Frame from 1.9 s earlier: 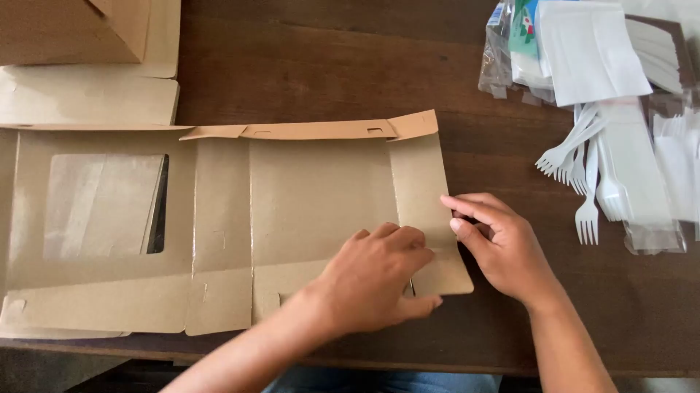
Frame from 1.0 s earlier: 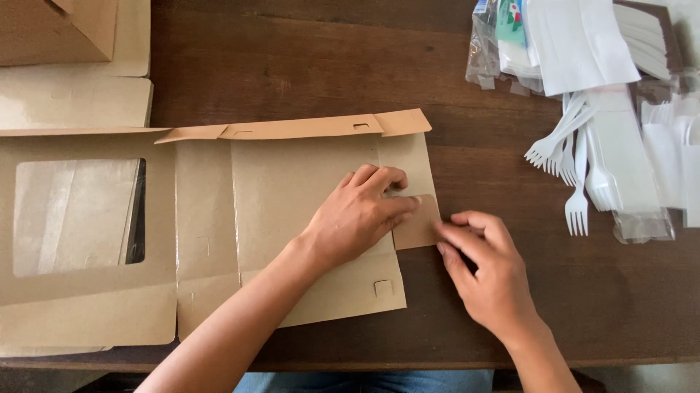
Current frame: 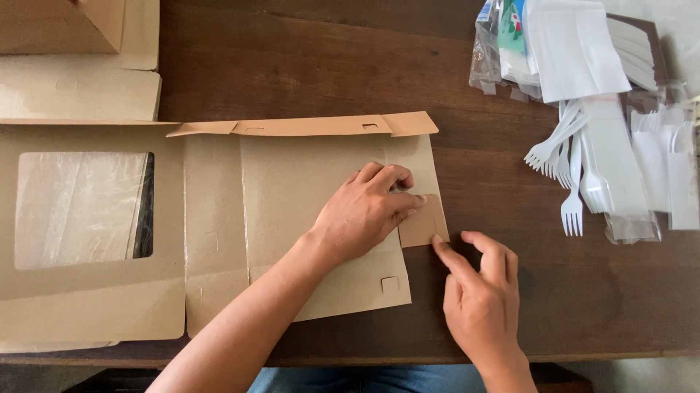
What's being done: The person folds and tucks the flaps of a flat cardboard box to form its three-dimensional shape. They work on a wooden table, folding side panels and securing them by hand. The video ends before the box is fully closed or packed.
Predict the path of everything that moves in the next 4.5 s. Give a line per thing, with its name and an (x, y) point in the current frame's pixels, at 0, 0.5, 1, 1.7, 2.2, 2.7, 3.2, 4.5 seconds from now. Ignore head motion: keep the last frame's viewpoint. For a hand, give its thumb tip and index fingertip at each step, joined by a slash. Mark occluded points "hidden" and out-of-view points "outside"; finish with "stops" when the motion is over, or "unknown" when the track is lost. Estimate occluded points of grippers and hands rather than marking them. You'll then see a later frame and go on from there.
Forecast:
left hand: (415, 207)/(418, 205) (415, 206)/(416, 206) (415, 207)/(417, 205) (414, 208)/(418, 205) (416, 209)/(418, 205) (415, 209)/(419, 205) (415, 207)/(418, 205) (399, 203)/(397, 171)
right hand: (465, 263)/(435, 241) (443, 271)/(419, 245) (457, 269)/(430, 244) (432, 271)/(405, 248) (446, 268)/(424, 243) (443, 271)/(419, 247) (447, 271)/(430, 244) (455, 269)/(440, 241)

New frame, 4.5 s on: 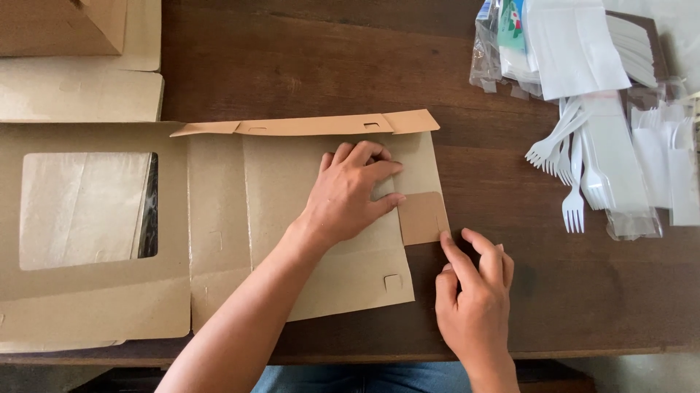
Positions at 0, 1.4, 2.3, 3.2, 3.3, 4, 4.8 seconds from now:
brown cardboard box with window: (222, 224) (221, 225) (241, 223) (245, 222) (243, 221) (243, 215) (253, 205)
left hand: (400, 201)/(398, 169) (400, 200)/(398, 166) (420, 197)/(413, 171) (301, 322)/(305, 275) (305, 311)/(305, 277) (298, 244)/(292, 223) (316, 222)/(324, 202)
right hand: (456, 266)/(441, 238) (436, 273)/(418, 246) (462, 261)/(456, 234) (465, 259)/(458, 236) (464, 259)/(458, 236) (462, 261)/(456, 239) (462, 244)/(465, 214)

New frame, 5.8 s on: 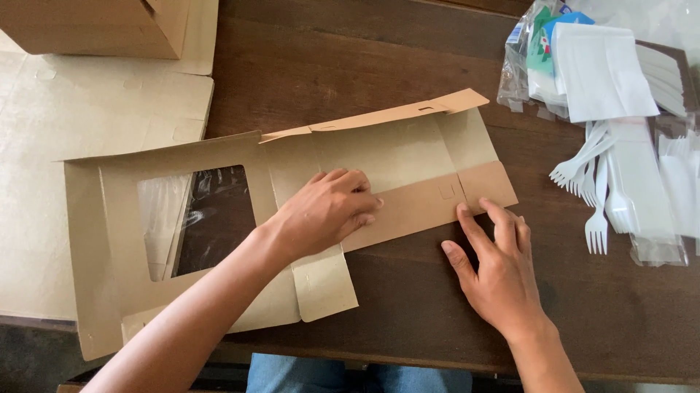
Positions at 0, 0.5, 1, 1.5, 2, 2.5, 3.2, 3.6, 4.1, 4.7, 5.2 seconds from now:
left hand: (372, 219)/(377, 210) (373, 212)/(393, 204) (374, 213)/(393, 203) (375, 212)/(392, 203) (376, 214)/(393, 203) (375, 212)/(394, 204) (376, 214)/(385, 208) (377, 214)/(393, 204) stops
right hand: (449, 247)/(459, 211) (431, 254)/(440, 215) (352, 285)/(364, 240) (343, 313)/(333, 258) (389, 287)/(382, 239) (454, 249)/(456, 217) (435, 249)/(445, 225) (381, 275)/(386, 240) (335, 300)/(344, 255) (343, 306)/(335, 242) (404, 276)/(402, 229)

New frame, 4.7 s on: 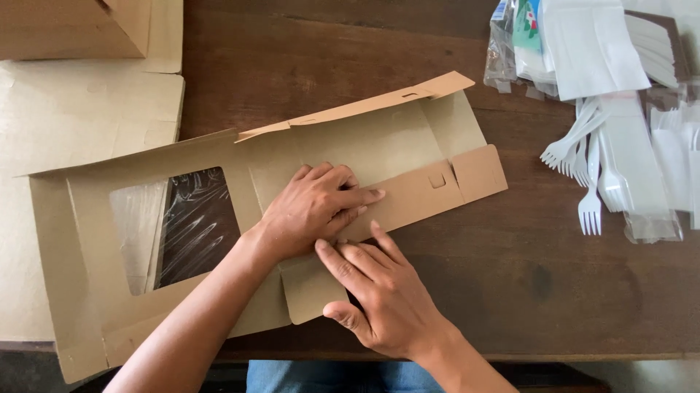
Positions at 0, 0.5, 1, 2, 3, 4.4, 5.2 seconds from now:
right hand: (329, 311)/(320, 243) (393, 273)/(390, 224) (441, 246)/(447, 199) (416, 249)/(429, 215) (379, 270)/(371, 239) (390, 257)/(396, 234) (341, 279)/(342, 256)

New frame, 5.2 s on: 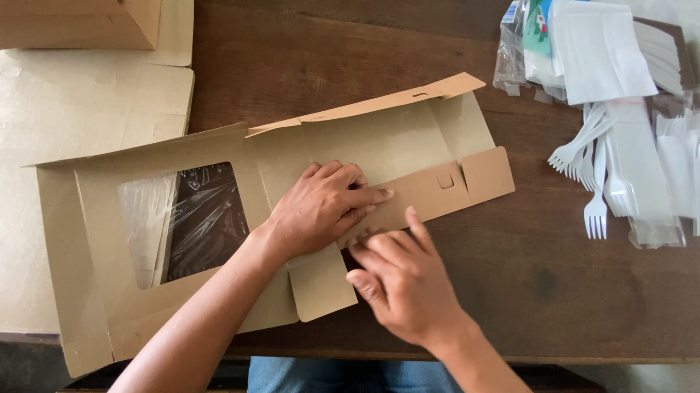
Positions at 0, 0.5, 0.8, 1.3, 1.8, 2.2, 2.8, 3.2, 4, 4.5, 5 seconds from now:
left hand: (369, 206)/(387, 195) (370, 209)/(380, 202) (369, 209)/(380, 201) (370, 207)/(387, 198) (369, 203)/(386, 198) (371, 205)/(388, 197) (369, 208)/(380, 202) (370, 206)/(387, 198) (371, 208)/(388, 196) (370, 210)/(378, 202) (363, 246)/(368, 214)
right hand: (350, 276)/(350, 254) (450, 228)/(444, 208) (450, 228)/(454, 204) (380, 264)/(388, 236) (336, 291)/(335, 250) (412, 254)/(405, 228) (453, 229)/(458, 203) (411, 248)/(416, 226) (370, 265)/(363, 248) (455, 227)/(445, 211) (450, 233)/(449, 210)

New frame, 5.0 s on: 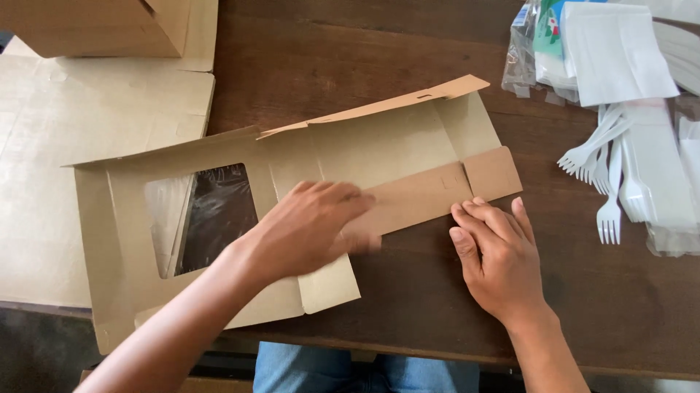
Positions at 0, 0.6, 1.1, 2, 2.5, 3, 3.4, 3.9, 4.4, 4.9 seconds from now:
brown cardboard box with window: (295, 196) (292, 197) (299, 209) (290, 207) (292, 208) (291, 206) (290, 207) (293, 207) (300, 205) (324, 194)
left hand: (365, 241)/(371, 211) (324, 230)/(342, 216) (324, 222)/(344, 217) (324, 217)/(344, 214) (328, 219)/(341, 209) (322, 210)/(340, 207) (321, 209)/(339, 206) (321, 208)/(341, 206) (329, 204)/(345, 200) (349, 190)/(367, 182)
right hand: (452, 232)/(454, 210) (458, 233)/(457, 210) (447, 234)/(452, 210) (287, 288)/(284, 260) (333, 274)/(325, 251) (346, 265)/(337, 245) (302, 282)/(301, 259) (333, 273)/(323, 251) (361, 257)/(349, 237) (382, 244)/(375, 221)

